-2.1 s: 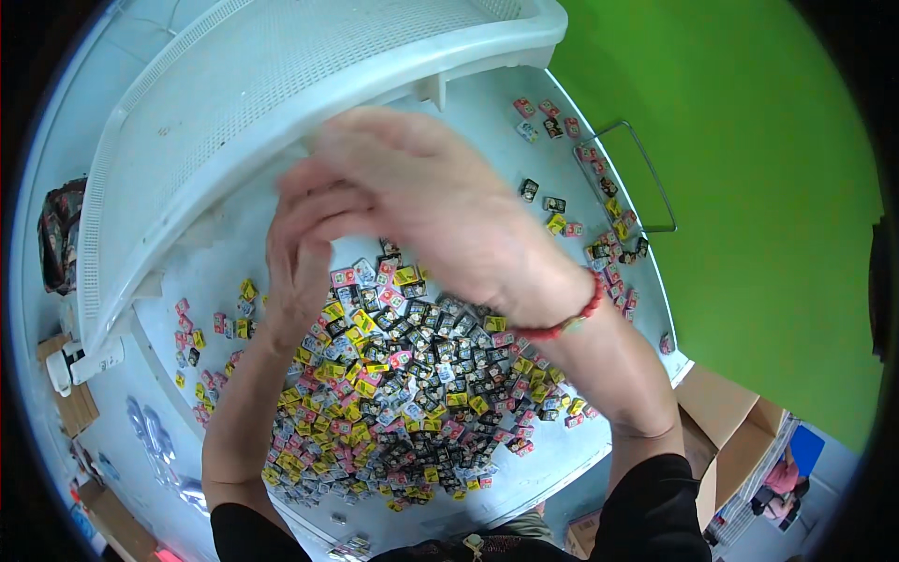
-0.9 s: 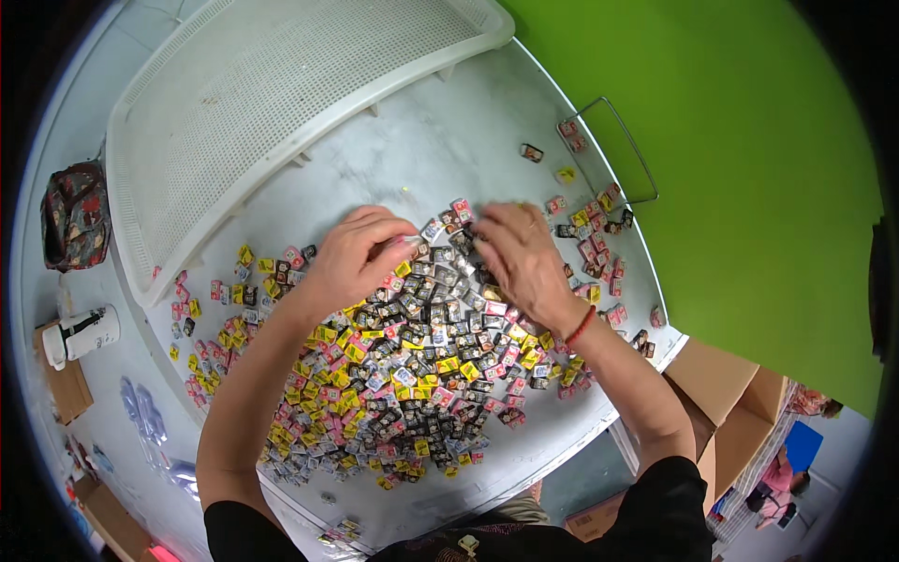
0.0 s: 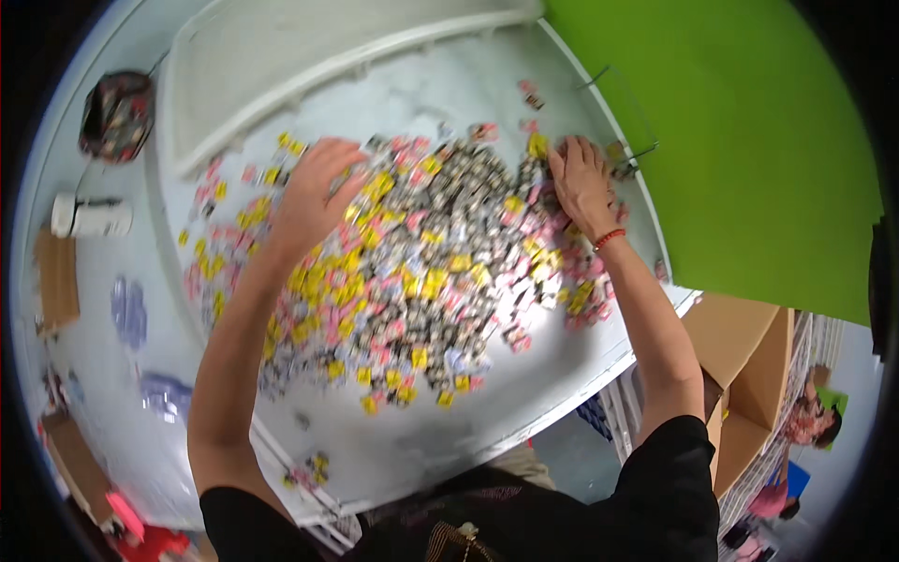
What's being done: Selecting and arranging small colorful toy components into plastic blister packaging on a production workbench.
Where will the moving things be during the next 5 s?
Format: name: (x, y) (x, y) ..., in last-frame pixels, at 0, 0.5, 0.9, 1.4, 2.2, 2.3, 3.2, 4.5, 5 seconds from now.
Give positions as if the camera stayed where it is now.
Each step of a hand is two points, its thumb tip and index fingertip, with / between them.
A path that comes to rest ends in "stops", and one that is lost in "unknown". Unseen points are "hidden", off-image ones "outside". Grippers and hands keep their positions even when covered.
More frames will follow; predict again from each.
clear plastic blister tray: hidden (432, 457) (439, 438) stops
left hand: (359, 179)/(358, 156) (362, 411)/(352, 400) (448, 438)/(435, 419) (433, 428)/(419, 417) (448, 379)/(441, 375) (437, 381)/(431, 378) (432, 375)/(425, 367) (434, 390)/(433, 373) (415, 402)/(412, 379)
right hand: (550, 152)/(566, 135) (471, 325)/(468, 287) (465, 371)/(455, 344) (473, 362)/(467, 350) (463, 360)/(459, 348) (468, 359)/(464, 347) (453, 354)/(444, 344) (450, 381)/(444, 374) (455, 385)/(446, 374)

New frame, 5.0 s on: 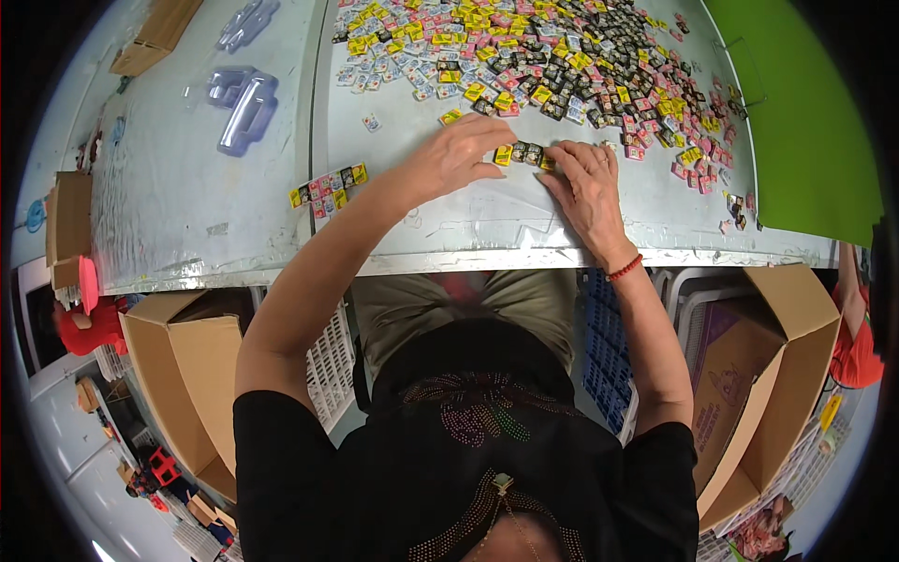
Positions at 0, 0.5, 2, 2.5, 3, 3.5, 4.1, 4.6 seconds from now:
clear plastic blister tray: (503, 228) (503, 228) (501, 210) (504, 203) stops
small black toy tile: (520, 150) (523, 149) hidden (461, 183) stops
small black toy tile: (534, 155) (536, 150) (490, 197) stops
small yellow toy tile: (546, 162) hidden (498, 203) (499, 189) stops
small yellow toy tile: hidden hidden (494, 162) (494, 159) (500, 153) (498, 130) (554, 153) (565, 190)
small pink toy tile: hidden hidden (462, 128) (463, 127) (459, 128) (420, 99) hidden hidden
left hand: (502, 170)/(517, 137) (520, 158)/(531, 137) (476, 229)/(481, 193) (452, 134)/(463, 112) (459, 134)/(460, 117) (422, 108)/(423, 90) (434, 121)/(441, 97) (448, 117)/(448, 96)
right hand: (549, 175)/(551, 149) (541, 162)/(541, 137) (512, 177)/(510, 160) (510, 171)/(503, 151) (503, 163)/(498, 144) (505, 138)/(500, 117) (559, 165)/(557, 143) (575, 200)/(571, 177)

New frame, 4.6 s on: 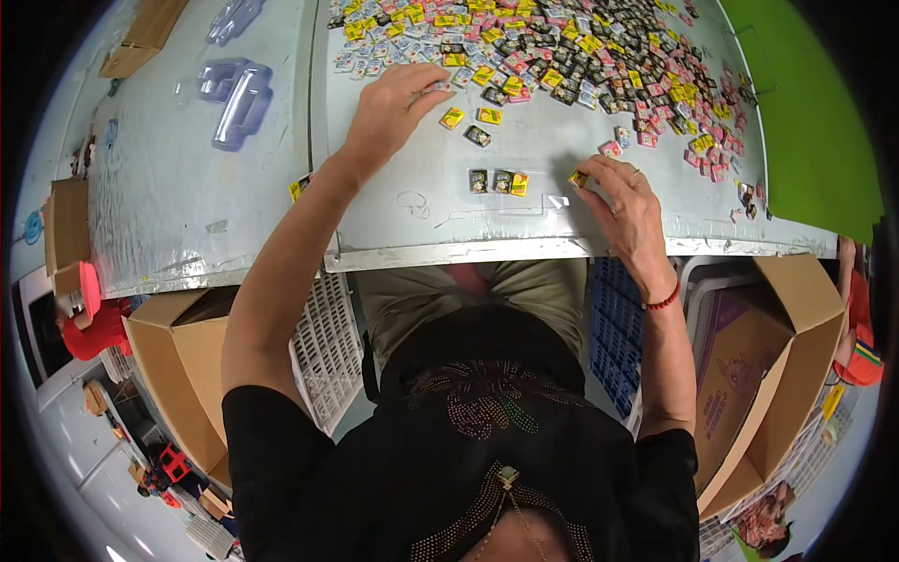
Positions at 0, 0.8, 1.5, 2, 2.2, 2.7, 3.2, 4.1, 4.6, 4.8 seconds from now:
small yellow toy tile: (577, 178) (549, 179) (543, 179) stops
small pale blue toy tile: (441, 87) (536, 179) (530, 179) stops
small pink toy tile: hidden hidden hidden (514, 93) (510, 100) (583, 153) (550, 181) stops
left hand: (453, 103)/(453, 81) (524, 196)/(533, 180) (529, 240)/(544, 180) (533, 233)/(542, 172) (512, 223)/(513, 155) (526, 224)/(541, 183) (527, 222)/(537, 182) (523, 232)/(539, 180) (521, 234)/(534, 180) (538, 205)/(550, 167)
right hand: (587, 188)/(584, 165) (557, 203)/(555, 178) (581, 177)/(583, 150) (525, 110)/(519, 97) (524, 109)/(520, 100) (576, 158)/(581, 150) (551, 190)/(554, 180) (549, 207)/(551, 178) (550, 205)/(556, 181) (620, 175)/(624, 157)

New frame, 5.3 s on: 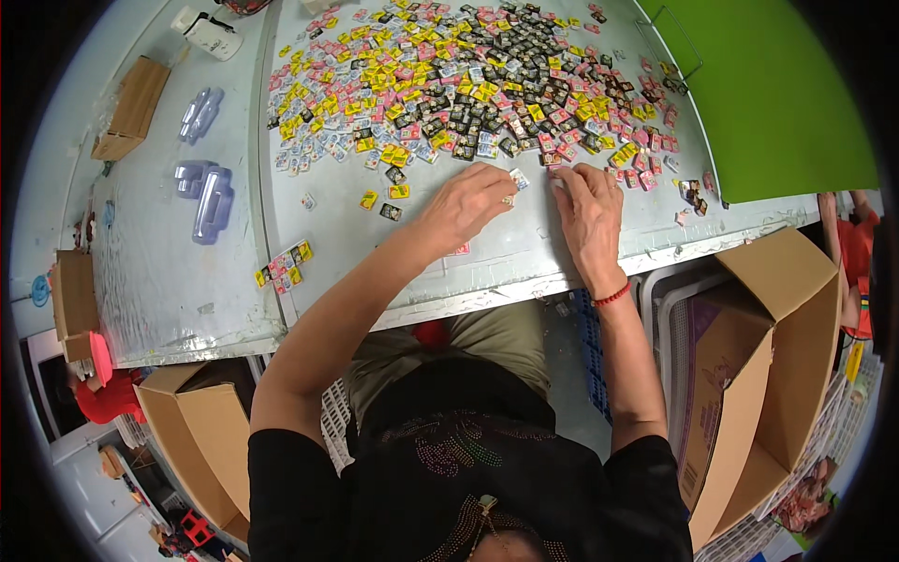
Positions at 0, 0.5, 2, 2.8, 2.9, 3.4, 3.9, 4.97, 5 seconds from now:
clear plastic blister tray: (447, 257) hidden (431, 247) (427, 250) (427, 250) (423, 251) (419, 252) (416, 260) (417, 259)
small pale blue toy tile: (518, 178) (510, 185) (422, 267) stops
left hand: (504, 206)/(512, 189) (513, 193)/(514, 173) (425, 281)/(426, 266) (421, 285)/(426, 268) (424, 283)/(426, 264) (421, 286)/(421, 268) (412, 282)/(420, 269) (429, 278)/(422, 255) (431, 279)/(425, 257)
right hand: (559, 188)/(561, 169) (523, 157)/(511, 139) (448, 274)/(445, 263) (453, 276)/(446, 264) (453, 277)/(446, 262) (447, 271)/(438, 256) (447, 276)/(438, 264) (460, 242)/(470, 237) (462, 244)/(473, 239)

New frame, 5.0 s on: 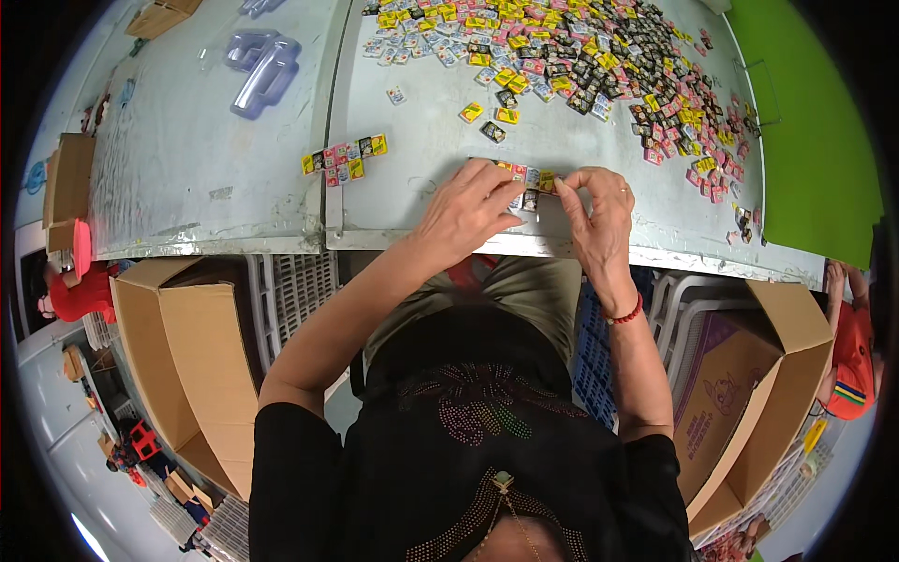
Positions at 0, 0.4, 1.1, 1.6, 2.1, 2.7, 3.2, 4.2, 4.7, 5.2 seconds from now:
small pale blue toy tile: (514, 201) (516, 194) (513, 178) (536, 200) (525, 216) (510, 193) (519, 190) (516, 190) (515, 190) (521, 195)
left hand: (510, 214)/(514, 189) (506, 216)/(512, 202) (496, 172)/(503, 172) (521, 203)/(524, 185) (526, 234)/(536, 199) (508, 201)/(513, 183) (511, 204)/(513, 188) (504, 209)/(512, 195) (492, 230)/(493, 176) (471, 178)/(467, 149)
right hand: (557, 187)/(568, 186) (550, 204)/(559, 202) (547, 209)/(551, 197) (536, 213)/(529, 197) (528, 219)/(528, 192) (553, 193)/(553, 172) (535, 204)/(534, 187) (534, 210)/(536, 186) (548, 215)/(571, 173) (577, 178)/(584, 162)

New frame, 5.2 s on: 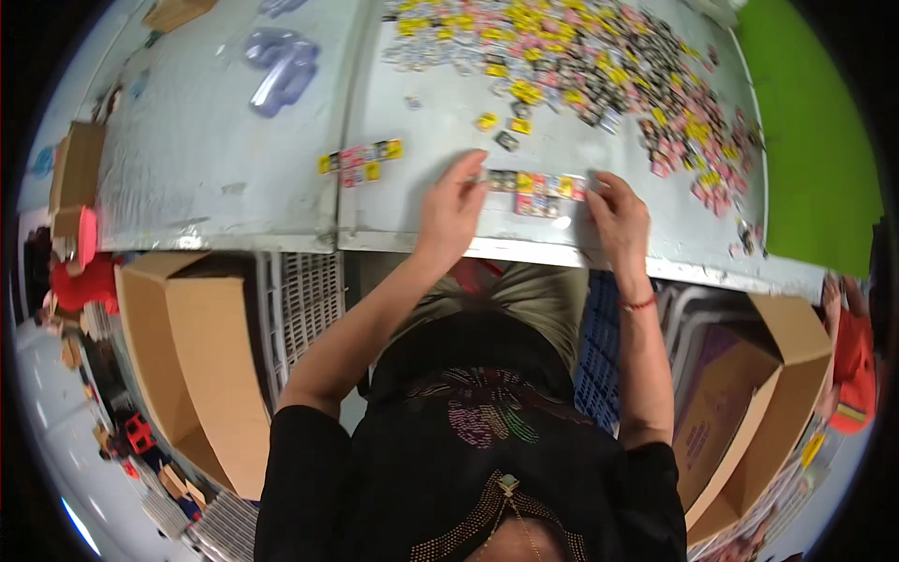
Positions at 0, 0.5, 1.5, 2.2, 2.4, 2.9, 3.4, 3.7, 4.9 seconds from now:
clear plastic blister tray: (538, 191) (394, 158) (363, 159) stops
clear plastic blister tray: hidden hidden (296, 71) (303, 65) (301, 65) (403, 114) (545, 211) stops
small black toy tile: (496, 180) (344, 155) (323, 160) stops
small black toy tile: (510, 181) (359, 153) (333, 158) stops
small yellow toy tile: (525, 183) (375, 150) (344, 156) stops
small yellow toy tile: (566, 187) (424, 146) (394, 147) stops
small pink toy tile: (539, 184) (390, 148) (357, 152) stops
small pale blue toy tile: (552, 185) (408, 147) (370, 152) (370, 152) (370, 152) hidden hidden hidden hidden
small pink toy tile: (579, 188) (441, 145) (406, 146) stops
small pale blue toy tile: (538, 205) (396, 170) (357, 175) (357, 175) (357, 175) hidden hidden hidden hidden
small black toy tile: (552, 207) (412, 171) (370, 170) stops
small pink toy tile: (524, 204) (380, 171) (345, 176) (345, 176) (345, 176) hidden hidden hidden hidden
left hand: (491, 185)/(490, 157) (338, 147)/(336, 128) (308, 81)/(299, 80) (306, 74)/(299, 76) (299, 72)/(297, 67) (500, 213)/(515, 201) (571, 161)/(571, 143) (581, 144)/(587, 124) (597, 152)/(605, 133)
right hand: (592, 192)/(600, 176) (458, 150)/(463, 127) (469, 202)/(469, 182) (474, 204)/(472, 184) (473, 203)/(471, 182) (602, 135)/(609, 113) (632, 155)/(637, 134) (611, 151)/(611, 135) (623, 145)/(625, 131)

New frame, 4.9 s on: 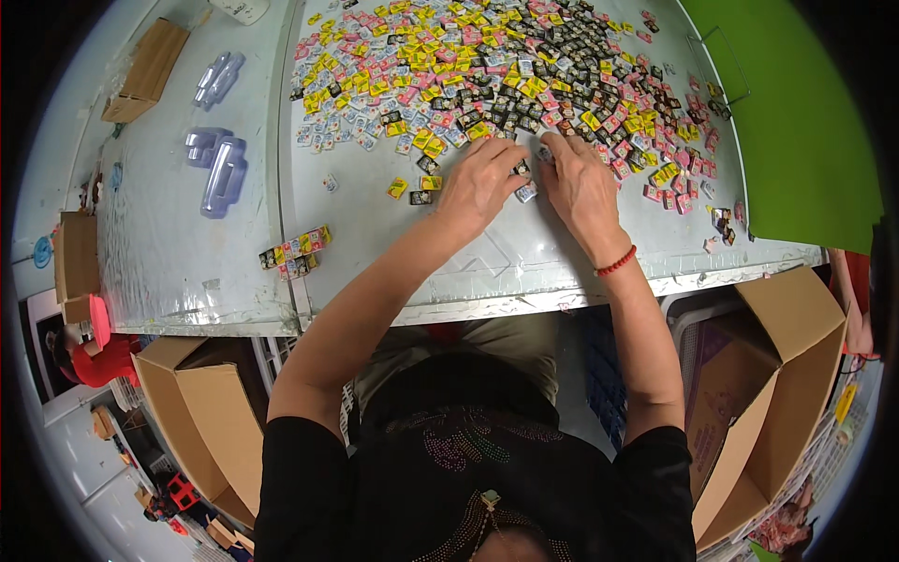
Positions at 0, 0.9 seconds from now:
left hand: (521, 179)/(522, 156) (516, 211)/(525, 182)
right hand: (549, 161)/(548, 145) (554, 217)/(563, 190)

